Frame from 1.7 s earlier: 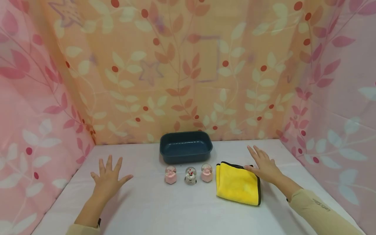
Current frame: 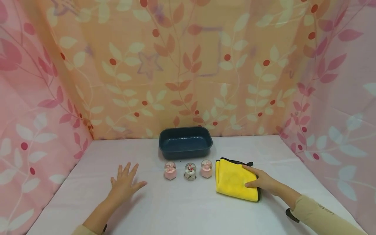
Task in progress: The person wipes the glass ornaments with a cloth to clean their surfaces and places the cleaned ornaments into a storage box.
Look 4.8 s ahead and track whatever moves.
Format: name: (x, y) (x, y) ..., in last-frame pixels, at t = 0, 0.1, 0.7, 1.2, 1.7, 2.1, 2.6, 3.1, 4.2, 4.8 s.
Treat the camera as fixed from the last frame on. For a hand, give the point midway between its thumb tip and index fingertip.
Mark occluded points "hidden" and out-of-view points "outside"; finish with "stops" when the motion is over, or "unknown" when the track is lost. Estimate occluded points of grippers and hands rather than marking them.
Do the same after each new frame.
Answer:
yellow cloth with black trim: (237, 180) (238, 179) (237, 178) (239, 174) (243, 164) (242, 157) (241, 154) (241, 154) (238, 153) (236, 151)
glass snow globe with pink base: (170, 170) (170, 170) (170, 170) (170, 170) (170, 170) (170, 170) (170, 171) (170, 170) (168, 167) (164, 162)
left hand: (139, 174) (140, 175) (147, 176) (155, 176) (162, 174) (165, 171) (167, 171) (170, 172) (167, 169) (165, 166)
right hand: (244, 176) (243, 176) (243, 176) (245, 168) (250, 159) (250, 150) (250, 147) (249, 146) (247, 147) (244, 143)

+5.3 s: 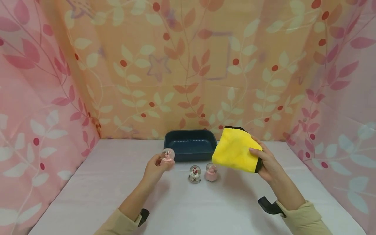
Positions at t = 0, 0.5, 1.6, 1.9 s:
yellow cloth with black trim: (237, 151) (230, 151) (206, 147) (199, 155)
glass snow globe with pink base: (168, 158) (170, 155) (184, 158) (187, 164)
left hand: (168, 160) (172, 157) (182, 155) (186, 158)
right hand: (249, 143) (242, 143) (214, 148) (197, 160)

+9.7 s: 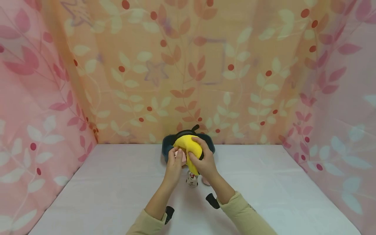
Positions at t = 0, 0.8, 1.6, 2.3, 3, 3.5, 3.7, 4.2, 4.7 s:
yellow cloth with black trim: (190, 149) (196, 145) (190, 151) (192, 151) (198, 149) (194, 154) (196, 153) (197, 155) (197, 157)
left hand: (180, 149) (177, 152) (182, 150) (184, 156) (183, 155) (184, 157) (184, 156) (181, 154) (182, 154)
right hand: (189, 146) (199, 140) (190, 148) (192, 148) (200, 144) (194, 149) (197, 147) (199, 148) (198, 150)

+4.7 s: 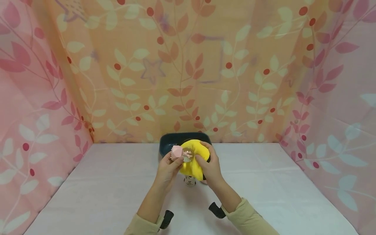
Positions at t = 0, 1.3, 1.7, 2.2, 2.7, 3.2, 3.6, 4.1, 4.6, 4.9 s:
yellow cloth with black trim: (195, 157) (184, 157) (191, 157) (195, 156) (192, 157) (195, 156) (199, 154) (194, 157) (195, 157) (197, 157)
glass snow globe with pink base: (182, 153) (178, 170) (179, 168) (182, 163) (183, 165) (186, 164) (183, 164) (184, 163) (185, 165) (187, 166)
left hand: (180, 154) (179, 161) (177, 158) (181, 159) (186, 162) (188, 166) (184, 163) (184, 165) (190, 166) (190, 168)
right hand: (197, 150) (183, 155) (190, 152) (195, 152) (190, 156) (196, 151) (203, 149) (193, 156) (194, 155) (197, 153)

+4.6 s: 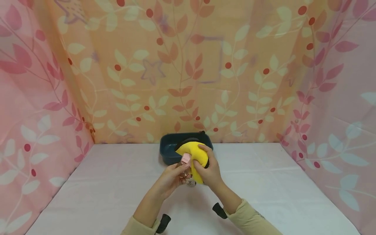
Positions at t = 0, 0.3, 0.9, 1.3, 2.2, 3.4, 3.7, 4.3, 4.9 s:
left hand: (189, 166) (190, 168) (183, 162) (186, 163) (177, 164) (181, 165) (181, 166) (179, 162) (176, 163)

